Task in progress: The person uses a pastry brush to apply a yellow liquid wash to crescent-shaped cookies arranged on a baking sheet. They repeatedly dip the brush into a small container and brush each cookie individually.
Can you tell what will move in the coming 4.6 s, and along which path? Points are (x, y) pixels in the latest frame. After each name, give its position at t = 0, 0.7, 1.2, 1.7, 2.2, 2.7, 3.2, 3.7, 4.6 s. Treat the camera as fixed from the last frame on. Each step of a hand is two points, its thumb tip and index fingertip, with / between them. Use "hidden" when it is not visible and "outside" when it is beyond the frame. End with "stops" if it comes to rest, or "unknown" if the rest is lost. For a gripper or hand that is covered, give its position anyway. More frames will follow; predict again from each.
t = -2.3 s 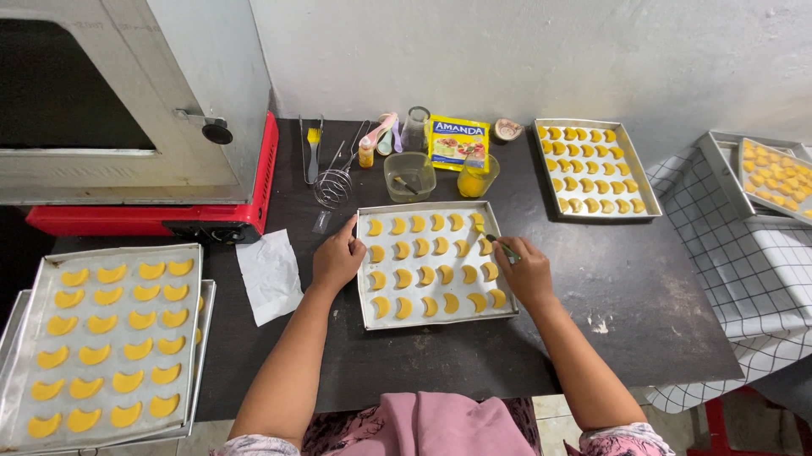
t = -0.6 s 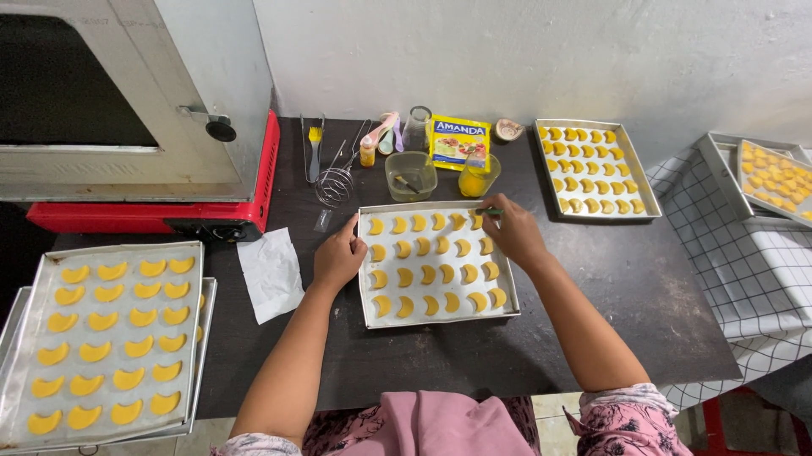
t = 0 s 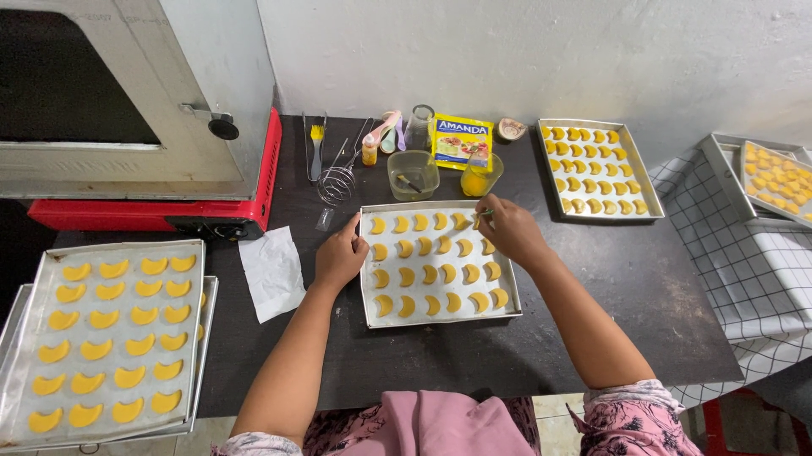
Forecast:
pastry brush with green and black handle: (486, 214) (486, 213) (490, 209) (485, 241) (498, 225) (494, 236) (498, 239) (504, 221) (511, 234)
right hand: (481, 220)/(480, 211) (480, 215)/(478, 210) (486, 215)/(485, 207) (486, 255)/(477, 248) (498, 239)/(491, 231) (493, 246)/(488, 239) (491, 240)/(489, 234) (510, 220)/(508, 216) (518, 231)/(513, 231)

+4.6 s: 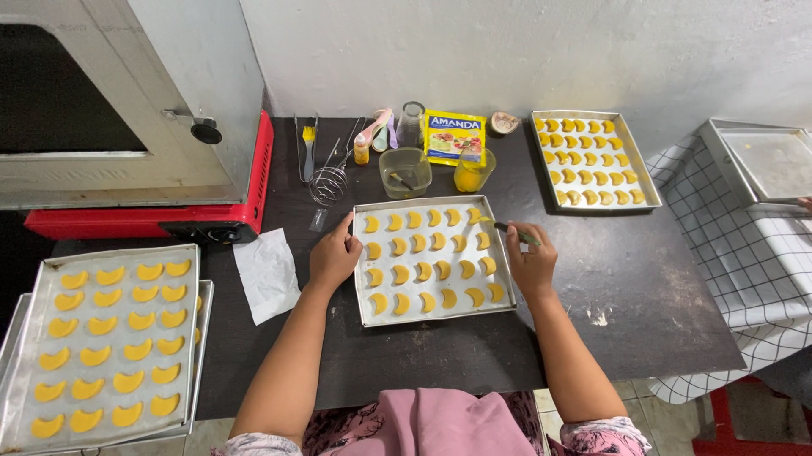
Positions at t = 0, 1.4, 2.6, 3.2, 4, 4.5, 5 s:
pastry brush with green and black handle: (507, 229) (508, 226) (482, 164) (494, 147) (491, 151) (486, 157) (487, 160)
right hand: (514, 227)/(510, 226) (516, 222)/(513, 223) (481, 154)/(484, 155) (499, 137)/(499, 138) (487, 144)/(489, 145) (482, 154)/(486, 153) (481, 156)/(485, 157)

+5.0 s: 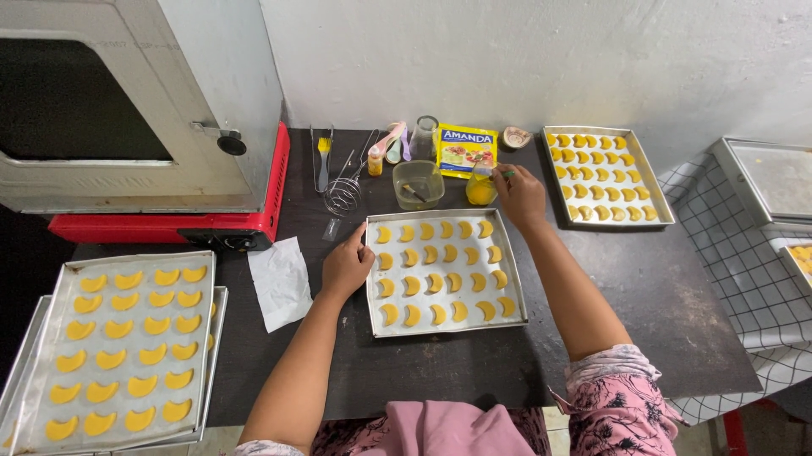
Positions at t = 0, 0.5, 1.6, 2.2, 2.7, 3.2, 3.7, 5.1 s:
pastry brush with green and black handle: (499, 174) (500, 171) (500, 165) (501, 170) (500, 171) (513, 172) (538, 182) (554, 220)
metal baking tray of crescent cookies: (443, 271) (443, 271) (443, 271) (443, 271) (443, 271) (443, 271) (442, 268) (460, 264)
left hand: (366, 253)/(363, 226) (367, 253)/(364, 227) (367, 253)/(363, 225) (367, 252)/(364, 225) (367, 250)/(364, 223) (367, 251)/(364, 224) (366, 251)/(364, 225) (383, 239)/(381, 220)
right hand: (493, 170)/(497, 170) (498, 167)/(503, 167) (498, 161)/(499, 158) (499, 165)/(501, 163) (501, 168)/(502, 166) (523, 165)/(518, 167) (559, 183)/(552, 182) (578, 224)/(567, 222)

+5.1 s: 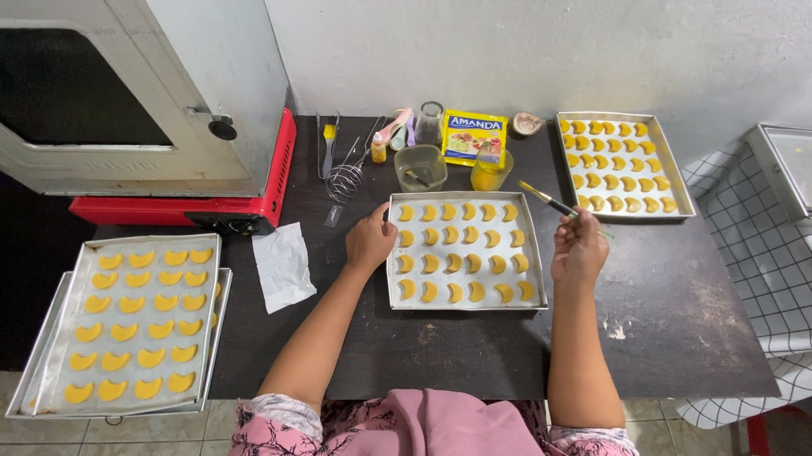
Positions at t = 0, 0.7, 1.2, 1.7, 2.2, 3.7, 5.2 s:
pastry brush with green and black handle: (562, 208) (449, 237) (442, 238) (449, 241) (441, 244) (426, 256) (446, 244)
left hand: (387, 225)/(386, 205) (378, 236)/(381, 225) (387, 246)/(389, 224) stops
right hand: (586, 212)/(575, 209) (462, 236)/(460, 233) (451, 239)/(449, 235) (459, 241)/(457, 239) (451, 245)/(448, 243) (433, 267)/(425, 262) (451, 249)/(449, 242)

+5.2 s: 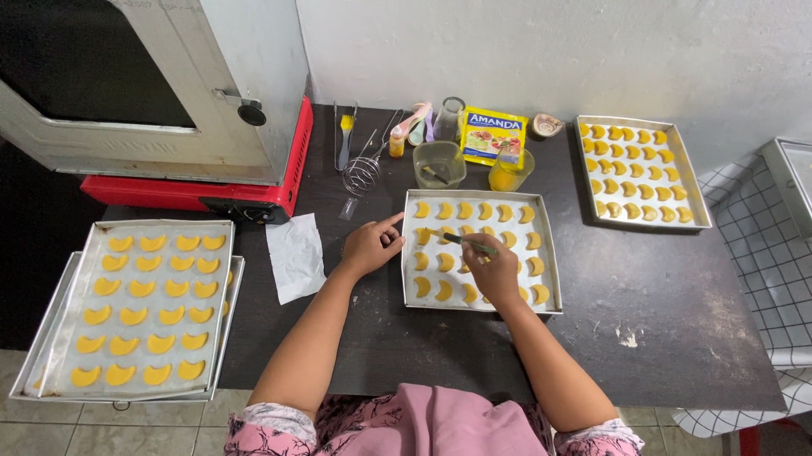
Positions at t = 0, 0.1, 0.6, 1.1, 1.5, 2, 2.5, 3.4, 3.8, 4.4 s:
pastry brush with green and black handle: (459, 241) (458, 246) (438, 267) (450, 255) (469, 244) (563, 162) (527, 162) (540, 151) (530, 154) (533, 152)
right hand: (464, 247)/(463, 239) (460, 252)/(460, 247) (436, 270)/(441, 273) (455, 259)/(452, 251) (476, 250)/(475, 242) (574, 166)/(579, 164) (531, 159)/(532, 157) (545, 153)/(545, 145) (534, 155)/(536, 149) (535, 155)/(534, 149)

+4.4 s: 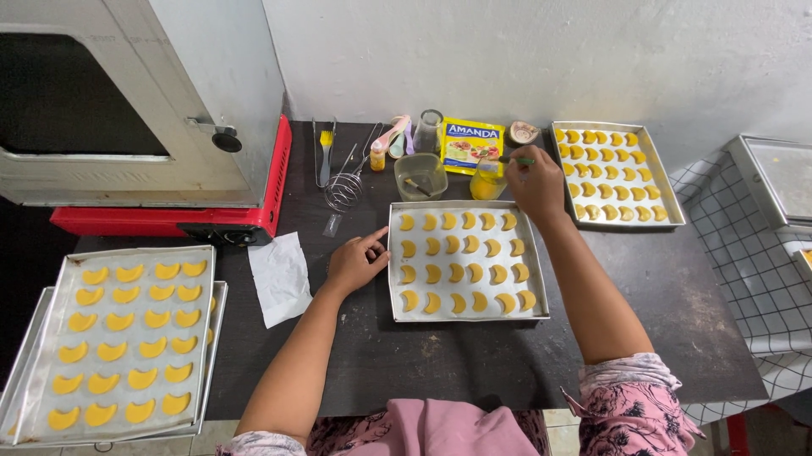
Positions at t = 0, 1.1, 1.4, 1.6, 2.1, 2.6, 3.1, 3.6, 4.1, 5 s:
pastry brush with green and black handle: (510, 160) (501, 174) (507, 170) (510, 169) (524, 169) (468, 236) (423, 265) (420, 276) (420, 261) (443, 240)
right hand: (511, 162)/(511, 156) (503, 177)/(501, 170) (520, 164)/(517, 164) (525, 161)/(520, 165) (546, 163)/(541, 163) (482, 238)/(477, 233) (425, 272)/(421, 264) (420, 285)/(418, 280) (423, 268)/(418, 263) (446, 247)/(450, 239)

